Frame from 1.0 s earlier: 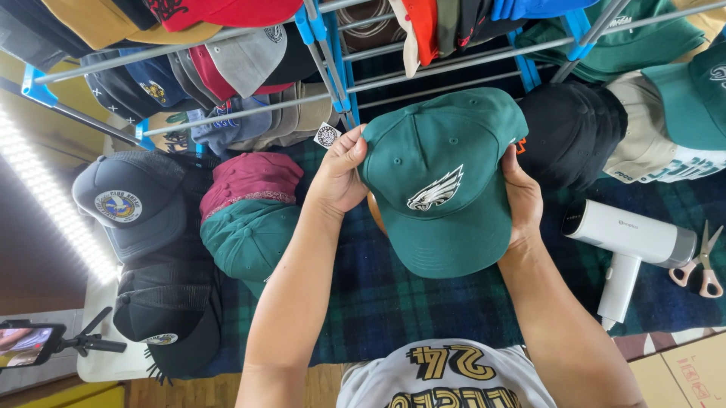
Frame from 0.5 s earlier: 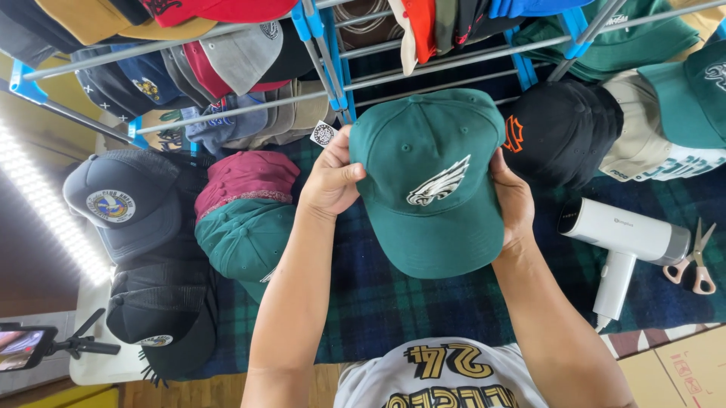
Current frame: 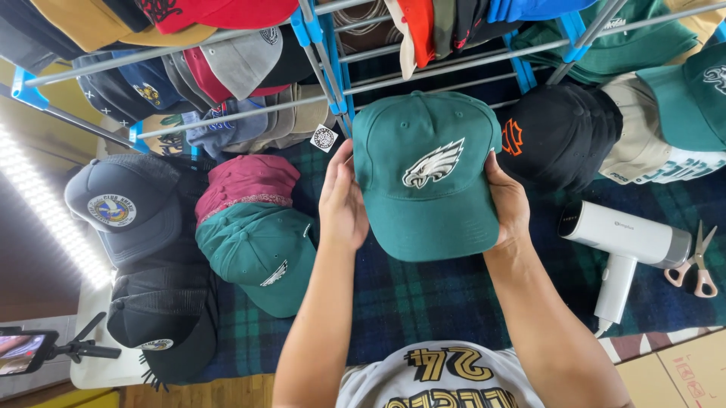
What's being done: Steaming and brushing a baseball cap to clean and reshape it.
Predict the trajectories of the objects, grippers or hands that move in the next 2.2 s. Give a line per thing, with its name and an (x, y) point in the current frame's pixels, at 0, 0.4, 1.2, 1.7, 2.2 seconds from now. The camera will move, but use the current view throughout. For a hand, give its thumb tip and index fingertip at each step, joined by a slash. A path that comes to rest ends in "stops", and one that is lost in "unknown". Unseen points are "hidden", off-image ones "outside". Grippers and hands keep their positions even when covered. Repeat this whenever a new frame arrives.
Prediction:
green baseball cap with white eagle logo: (428, 173) (427, 174) (383, 178) (277, 255) (279, 280)
left hand: (343, 166)/(351, 144) (363, 193)/(348, 166) (345, 219)/(305, 176) (275, 299)/(217, 275) (291, 306)/(220, 308)
right hand: (489, 153)/(469, 153) (495, 152)/(470, 152) (435, 208)/(437, 172) (329, 267)/(327, 227) (315, 291)/(322, 253)

